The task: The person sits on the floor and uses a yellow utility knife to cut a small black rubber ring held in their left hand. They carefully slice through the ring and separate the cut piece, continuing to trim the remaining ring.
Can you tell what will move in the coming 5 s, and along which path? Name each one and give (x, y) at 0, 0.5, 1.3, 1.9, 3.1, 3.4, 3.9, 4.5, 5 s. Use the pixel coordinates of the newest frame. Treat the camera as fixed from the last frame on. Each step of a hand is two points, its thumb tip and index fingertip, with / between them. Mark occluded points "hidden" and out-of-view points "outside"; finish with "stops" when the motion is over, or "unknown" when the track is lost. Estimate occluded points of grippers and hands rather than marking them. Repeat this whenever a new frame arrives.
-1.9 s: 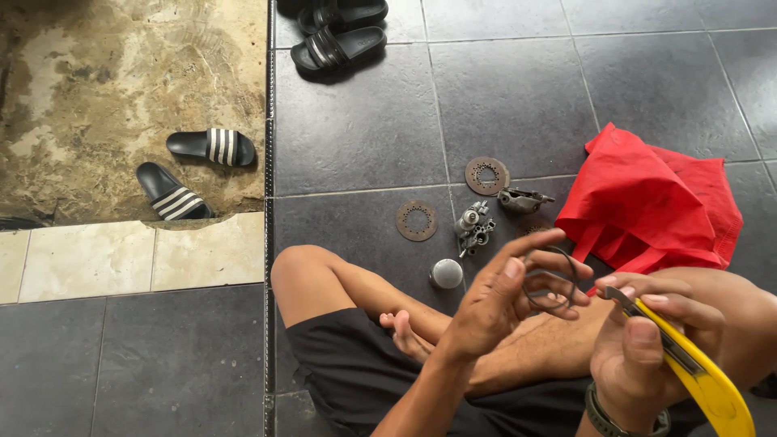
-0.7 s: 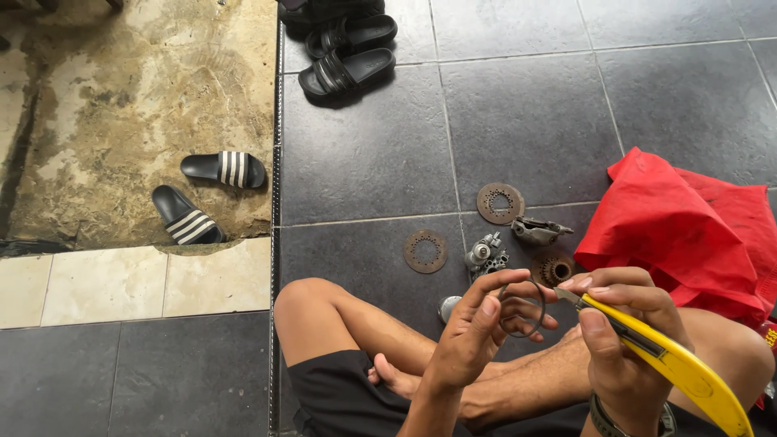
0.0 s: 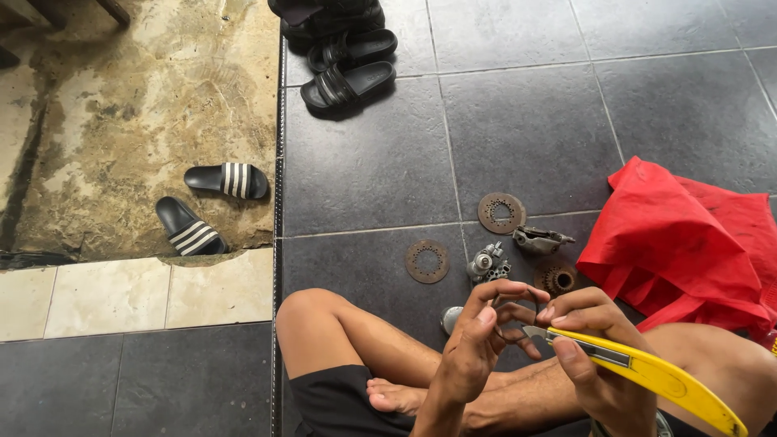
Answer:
yellow utility knife: (643, 369) (648, 379) (672, 388) (668, 387) (719, 389) (731, 384) (715, 407) (662, 414) (664, 406)
black rubber ring: (515, 318) (527, 337) (509, 331) (521, 329) (578, 299) (584, 317) (558, 326) (560, 338) (562, 348)
left hand: (491, 311)/(521, 290) (525, 323)/(540, 327) (489, 310)/(527, 311) (504, 331)/(531, 289) (553, 313)/(563, 245) (558, 330)/(569, 269) (531, 347)/(549, 278) (532, 366)/(556, 288) (536, 371)/(568, 301)
right hand: (559, 340)/(557, 329) (567, 348)/(566, 330) (592, 352)/(593, 332) (612, 351)/(627, 332) (693, 363)/(710, 357) (684, 348)/(722, 356) (642, 363)/(683, 347) (591, 367)/(620, 355) (593, 362)/(621, 348)

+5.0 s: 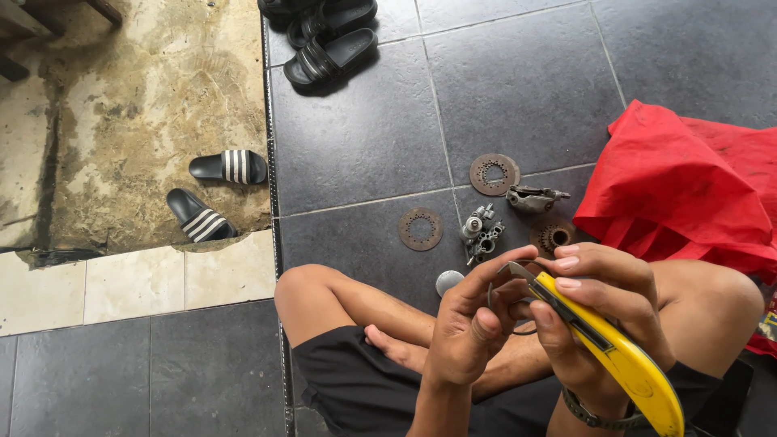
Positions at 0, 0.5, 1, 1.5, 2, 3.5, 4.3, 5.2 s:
left hand: (486, 318)/(531, 251) (491, 314)/(533, 251) (499, 313)/(534, 248) (504, 316)/(533, 245) (507, 319)/(533, 242) (499, 308)/(525, 242) (502, 309)/(529, 244) (493, 299)/(530, 252)
right hand: (542, 305)/(568, 290) (546, 306)/(572, 295) (547, 306)/(570, 294) (547, 304)/(569, 293) (549, 305)/(572, 291) (561, 312)/(571, 280) (560, 316)/(564, 284) (556, 319)/(563, 288)

